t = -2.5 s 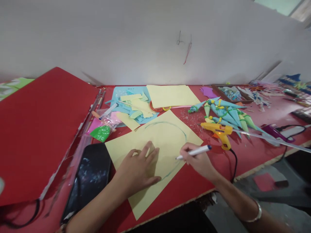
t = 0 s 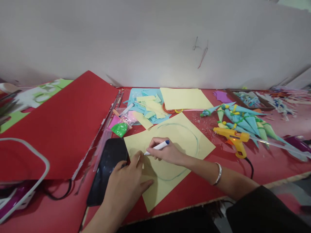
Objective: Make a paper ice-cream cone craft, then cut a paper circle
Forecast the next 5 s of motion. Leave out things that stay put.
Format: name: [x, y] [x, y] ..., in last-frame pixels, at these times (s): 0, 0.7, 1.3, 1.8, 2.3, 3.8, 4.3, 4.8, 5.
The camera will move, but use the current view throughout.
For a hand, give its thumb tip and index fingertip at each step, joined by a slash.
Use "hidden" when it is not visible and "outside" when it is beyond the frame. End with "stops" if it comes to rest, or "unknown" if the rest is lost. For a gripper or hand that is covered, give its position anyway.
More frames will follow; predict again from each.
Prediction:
white marker with blue end: [158, 148] [163, 159] [155, 143] [153, 136] [164, 122] [195, 129] [185, 157] [181, 168] [176, 164]
left hand: [146, 175]/[147, 161] [147, 175]/[149, 162] [145, 176]/[147, 159] [145, 176]/[145, 160] [145, 177]/[146, 161] [147, 160]/[150, 133] [136, 159]/[156, 130] [173, 172]/[174, 153] [169, 169]/[172, 162]
right hand: [146, 151]/[152, 153] [152, 165]/[158, 166] [146, 146]/[152, 148] [146, 140]/[152, 141] [157, 124]/[163, 126] [185, 127]/[186, 132] [174, 152]/[174, 158] [174, 169]/[167, 177] [177, 164]/[171, 165]

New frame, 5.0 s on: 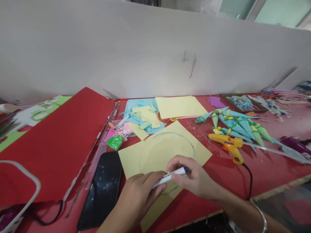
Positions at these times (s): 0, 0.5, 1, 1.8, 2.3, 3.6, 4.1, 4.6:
yellow paper sheet with drawn circle: [165, 155] [165, 155] [165, 155] [167, 170] [171, 161] [102, 107] [118, 120] [119, 125]
white marker with blue end: [169, 177] [166, 189] [171, 195] [138, 133] [128, 139] stops
red and yellow scissors: [172, 119] [172, 119] [172, 119] [172, 119] [172, 119] [172, 119] [167, 119] [163, 118]
left hand: [164, 183]/[167, 175] [160, 181]/[163, 186] [168, 190]/[171, 192] [130, 144]/[133, 140] [133, 152]/[135, 150] [76, 146]/[75, 140] [93, 145]/[94, 141] [91, 145]/[93, 141]
right hand: [170, 178]/[165, 178] [160, 198]/[165, 196] [168, 196]/[170, 201] [161, 211]/[157, 204] [181, 201]/[168, 197] [180, 167]/[174, 162] [166, 121]/[168, 120] [165, 116]/[167, 113]

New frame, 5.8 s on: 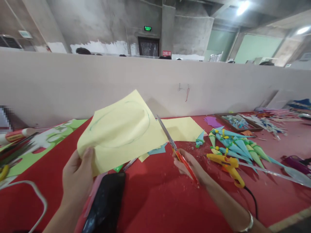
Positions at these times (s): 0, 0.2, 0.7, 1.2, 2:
yellow paper sheet with drawn circle: [121, 126] [121, 114] [125, 103] [130, 111] [128, 108]
red and yellow scissors: [177, 152] [179, 156] [180, 157] [177, 159] [179, 162]
left hand: [94, 148]/[95, 144] [97, 140]/[98, 136] [100, 126]/[98, 124] [101, 128]/[101, 125] [100, 129]/[100, 127]
right hand: [172, 162]/[174, 160] [179, 163]/[177, 164] [182, 169]/[177, 171] [180, 171]/[178, 174] [179, 171]/[179, 175]

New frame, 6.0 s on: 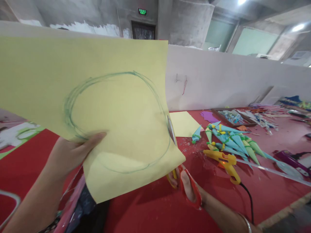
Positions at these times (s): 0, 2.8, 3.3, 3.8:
yellow paper sheet with drawn circle: [121, 122] [127, 133] [122, 135] [123, 140]
red and yellow scissors: [179, 165] hidden [175, 161] [175, 160]
left hand: [102, 135]/[105, 132] [107, 142]/[109, 140] [104, 142]/[105, 142] [106, 144]/[106, 146]

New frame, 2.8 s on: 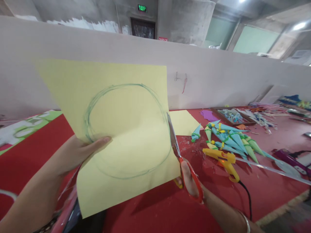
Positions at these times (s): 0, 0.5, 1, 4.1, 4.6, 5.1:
yellow paper sheet with drawn circle: [129, 130] [125, 132] [126, 136] [123, 148] [120, 148] [116, 147]
left hand: [110, 139]/[111, 137] [107, 139]/[107, 139] [109, 140]/[108, 143] [106, 149]/[105, 149] unknown

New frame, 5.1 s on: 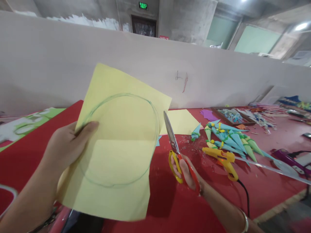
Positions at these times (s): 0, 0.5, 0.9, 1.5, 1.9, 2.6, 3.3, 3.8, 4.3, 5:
yellow paper sheet with drawn circle: [120, 140] [116, 141] [116, 150] [113, 153] [113, 158] [102, 161] [111, 165] [105, 165] [129, 148] [155, 129]
red and yellow scissors: [177, 153] [176, 155] [175, 154] [176, 154] [174, 153] [171, 156] [172, 155] [166, 157] [170, 153] [176, 148]
left hand: [98, 126]/[92, 137] [94, 124]/[91, 132] [101, 128]/[96, 136] [101, 130]/[95, 139] [102, 132]/[93, 143] [84, 129]/[82, 139] [96, 133]/[91, 140] [91, 134]/[86, 137] [158, 184]/[158, 201] [168, 157]/[169, 157]
right hand: [179, 159]/[175, 167] [179, 165]/[174, 169] [176, 164]/[173, 167] [175, 160]/[177, 167] [174, 163]/[176, 165] [168, 165]/[177, 166] stops

